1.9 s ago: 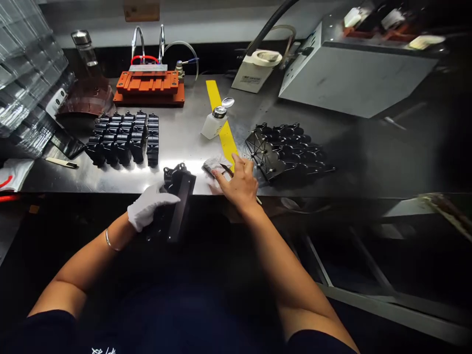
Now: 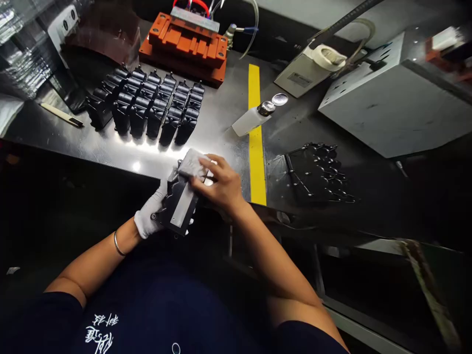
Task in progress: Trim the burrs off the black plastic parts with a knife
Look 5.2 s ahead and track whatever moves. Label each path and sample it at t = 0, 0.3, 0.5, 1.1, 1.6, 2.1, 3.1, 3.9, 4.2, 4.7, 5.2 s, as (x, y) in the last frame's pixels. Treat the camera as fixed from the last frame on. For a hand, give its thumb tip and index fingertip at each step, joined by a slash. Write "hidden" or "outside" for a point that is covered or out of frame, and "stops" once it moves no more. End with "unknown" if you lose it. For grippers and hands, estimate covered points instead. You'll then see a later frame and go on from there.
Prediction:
black plastic part: (181, 200) (181, 198) (182, 201) (177, 197) (178, 199) (185, 210) (186, 209) (184, 206) stops
folded white wiping cloth: (194, 165) (180, 188) (188, 188) (193, 184) (223, 159) (237, 170) stops
slim trimming knife: hidden hidden hidden hidden hidden (240, 185) (242, 202) (236, 213) (239, 210) (238, 200) (235, 206)
left hand: (171, 178)/(194, 195) (166, 179)/(193, 195) (168, 182)/(193, 189) (165, 179)/(194, 195) (163, 178)/(192, 201) (189, 212)/(183, 192) (188, 212)/(181, 193) (185, 209)/(179, 191) stops
right hand: (189, 187)/(191, 170) (184, 203)/(182, 185) (190, 192)/(192, 175) (194, 201)/(193, 183) (217, 162)/(226, 152) (230, 178)/(225, 185) (216, 186)/(216, 194) (209, 204)/(210, 208) (208, 203)/(210, 206) (207, 198)/(209, 200) (208, 201)/(208, 203)

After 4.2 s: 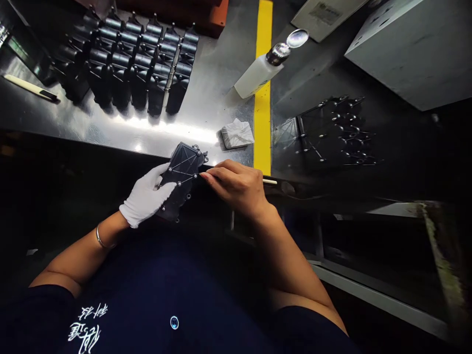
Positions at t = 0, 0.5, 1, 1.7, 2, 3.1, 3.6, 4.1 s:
black plastic part: (180, 181) (179, 180) (180, 178) (179, 178) (179, 177) (167, 188) (159, 202) (159, 211)
slim trimming knife: (237, 177) (237, 166) (233, 174) (223, 193) (225, 191) (214, 199) (200, 204) (189, 209)
left hand: (178, 183)/(173, 164) (177, 181)/(172, 162) (177, 181)/(172, 162) (179, 180)/(173, 162) (178, 181)/(172, 162) (159, 198)/(160, 194) (157, 198)/(159, 183) (152, 212)/(157, 198)
right hand: (203, 173)/(206, 177) (202, 169)/(205, 171) (203, 171)/(204, 175) (203, 182)/(201, 188) (207, 176)/(204, 184) (202, 195)/(197, 189) (200, 206)/(187, 199) (180, 212)/(176, 212)

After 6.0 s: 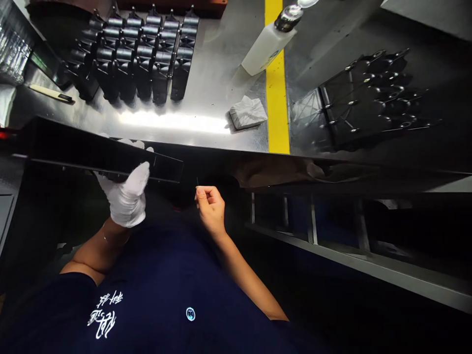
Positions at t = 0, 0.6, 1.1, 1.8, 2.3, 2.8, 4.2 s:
black plastic part: (103, 157) (161, 168) (173, 181) (164, 221) (180, 201) (178, 201) (186, 195)
slim trimming knife: (198, 188) (202, 186) (205, 193) (239, 179) (221, 173) (220, 180) (228, 203)
left hand: (152, 165)/(144, 149) (164, 167)/(161, 163) (184, 180)/(178, 173) (170, 220)/(183, 210) (186, 208)/(185, 194) (188, 201)/(185, 191) (186, 214)/(174, 184)
right hand: (196, 187)/(194, 192) (195, 187)/(191, 186) (193, 189)/(189, 188) (215, 192)/(211, 190) (213, 169)/(205, 174) (210, 181)/(202, 184) (204, 210)/(224, 209)

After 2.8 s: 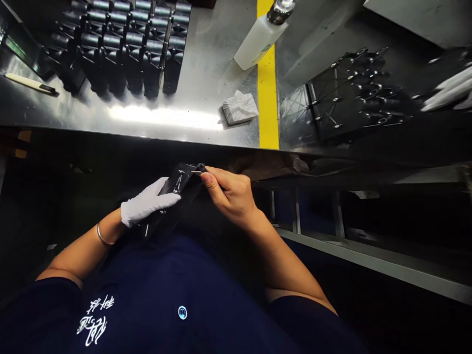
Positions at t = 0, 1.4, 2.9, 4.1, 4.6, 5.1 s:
black plastic part: (173, 197) (181, 191) (178, 202) (165, 172) (166, 179) (170, 186)
slim trimming knife: (215, 175) (223, 198) (220, 199) (206, 190) (209, 180) (216, 173)
left hand: (183, 197)/(180, 187) (181, 209)/(169, 180) (174, 207)/(177, 195) (171, 173)/(177, 169) (165, 177)/(172, 171) (170, 189)/(177, 184)
right hand: (205, 176)/(197, 180) (200, 206)/(219, 204) (194, 227)/(209, 209) (193, 185)/(203, 196) (204, 178)/(201, 179) (212, 172)/(211, 177)

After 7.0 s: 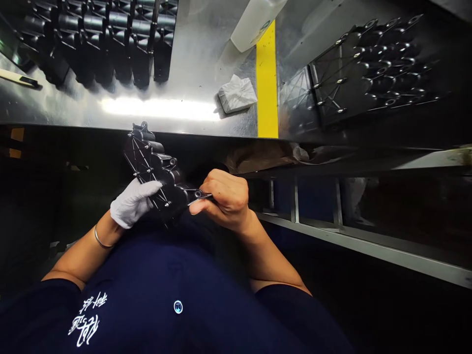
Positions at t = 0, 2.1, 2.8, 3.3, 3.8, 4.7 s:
black plastic part: (157, 175) (174, 191) (154, 169) (144, 170) (153, 177) (161, 182)
slim trimming knife: (209, 196) (237, 173) (220, 184) (206, 169) (201, 200) (219, 167)
left hand: (163, 183)/(170, 170) (164, 202)/(174, 205) (155, 168)/(161, 156) (151, 186)/(160, 168) (160, 192)/(168, 181) (153, 178)/(158, 172)
right hand: (187, 211)/(202, 202) (222, 176)/(209, 153) (193, 173)/(190, 178) (197, 170)/(193, 177) (179, 212)/(201, 203) (188, 174)/(200, 180)

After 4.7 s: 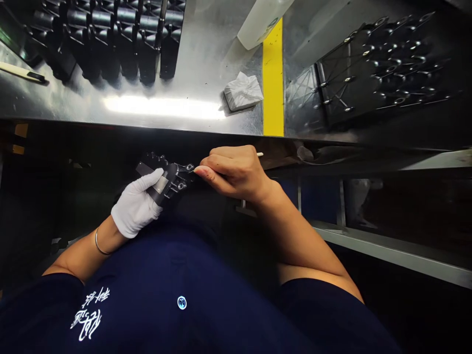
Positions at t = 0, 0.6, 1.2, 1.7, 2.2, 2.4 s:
black plastic part: (165, 178) (159, 168) (167, 171) (163, 173) stops
slim trimming knife: (225, 163) (211, 160) (201, 178) stops
left hand: (157, 174)/(163, 168) (152, 166)/(157, 156) (163, 169)/(171, 161) (160, 169)/(162, 166) stops
right hand: (194, 169)/(205, 177) (209, 158)/(194, 173) (204, 167)/(192, 180) (199, 181)/(188, 183) stops

